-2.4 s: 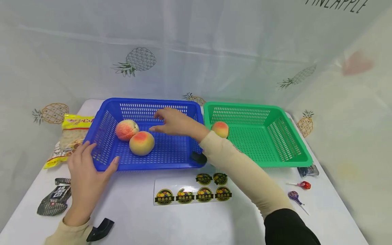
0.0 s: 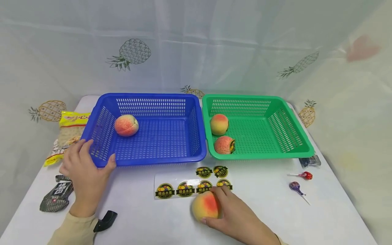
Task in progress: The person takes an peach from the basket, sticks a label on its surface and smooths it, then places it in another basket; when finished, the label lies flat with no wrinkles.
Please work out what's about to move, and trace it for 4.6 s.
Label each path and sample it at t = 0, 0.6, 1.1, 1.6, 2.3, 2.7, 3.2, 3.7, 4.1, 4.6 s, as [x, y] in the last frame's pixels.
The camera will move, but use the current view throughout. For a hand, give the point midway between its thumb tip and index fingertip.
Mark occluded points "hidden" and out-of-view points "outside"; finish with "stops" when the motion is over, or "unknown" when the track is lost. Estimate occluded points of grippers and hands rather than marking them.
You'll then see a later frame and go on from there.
smooth yellow-red peach: [206, 208] [206, 207] [206, 207] [206, 207] [206, 207] [206, 207] [207, 207] [206, 201] [199, 183] [197, 182]
clear sticker backing sheet: [193, 183] [194, 183] [193, 184] [190, 185] [189, 183] [192, 184] [172, 180] stops
round black-and-gold label: [204, 172] [204, 172] [204, 172] [204, 173] [214, 173] [220, 173] [233, 169] [227, 177] [214, 187] [207, 185]
left hand: [100, 151] [190, 177] [193, 180] [196, 178] [194, 176] [195, 173] [214, 213] [214, 202] [204, 176] [201, 175]
right hand: [206, 209] [215, 196] [219, 185] [208, 172] [209, 179] [218, 179] [235, 175] [233, 176] [217, 182] [208, 183]

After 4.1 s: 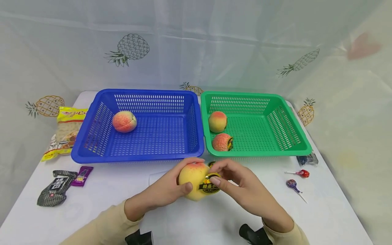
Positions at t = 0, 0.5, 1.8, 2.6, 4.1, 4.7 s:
smooth yellow-red peach: [195, 180] [194, 179] [189, 183] [192, 168] [210, 136] [248, 128]
round black-and-gold label: [211, 184] [203, 182] [197, 179] [206, 168] [221, 135] [258, 127]
left hand: [200, 173] [198, 172] [193, 174] [196, 167] [217, 135] [254, 127]
right hand: [214, 180] [204, 180] [197, 184] [198, 160] [300, 137] [296, 138]

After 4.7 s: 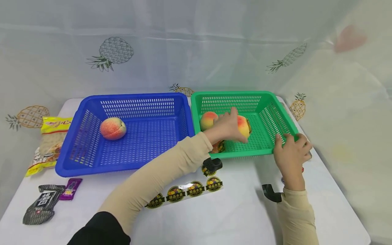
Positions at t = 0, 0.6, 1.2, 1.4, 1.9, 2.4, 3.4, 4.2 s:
smooth yellow-red peach: [239, 127] [239, 139] [237, 141] [234, 142] stops
left hand: [245, 127] [245, 138] [245, 136] [234, 132] [103, 144] [86, 153] [83, 155] [82, 156]
right hand: [288, 135] [286, 137] [287, 138] [287, 138] [288, 139] [287, 139] [115, 121] [112, 132]

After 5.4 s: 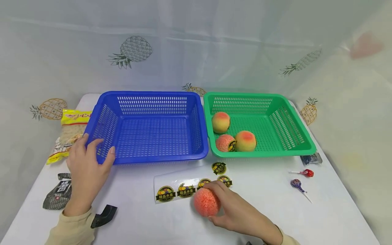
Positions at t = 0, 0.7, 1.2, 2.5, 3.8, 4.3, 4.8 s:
speckled pink peach: [207, 202] [206, 205] [208, 207] [210, 206] [210, 206] [211, 206] [210, 185]
round black-and-gold label: [219, 168] [219, 168] [219, 168] [228, 176] [226, 178] [230, 170] [234, 168]
left hand: [103, 147] [155, 167] [208, 174] [219, 190] [213, 176] [220, 214] [211, 181]
right hand: [207, 207] [206, 209] [208, 210] [229, 173] [235, 179] [238, 171] [242, 166]

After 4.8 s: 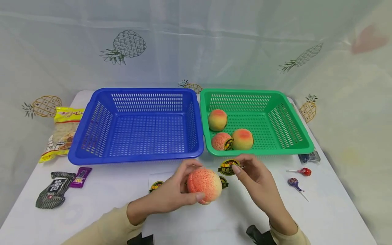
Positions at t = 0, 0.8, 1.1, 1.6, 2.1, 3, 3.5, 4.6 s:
speckled pink peach: [204, 185] [196, 171] [197, 171] [197, 170] [197, 172] [188, 161] [188, 161] [226, 110]
round black-and-gold label: [230, 167] [215, 168] [214, 168] [212, 171] [213, 175] [202, 158] [199, 161] [236, 111]
left hand: [204, 181] [204, 171] [203, 169] [203, 172] [200, 175] [191, 161] [187, 161] [233, 110]
right hand: [236, 167] [216, 167] [214, 168] [211, 172] [204, 168] [199, 151] [203, 154] [303, 128]

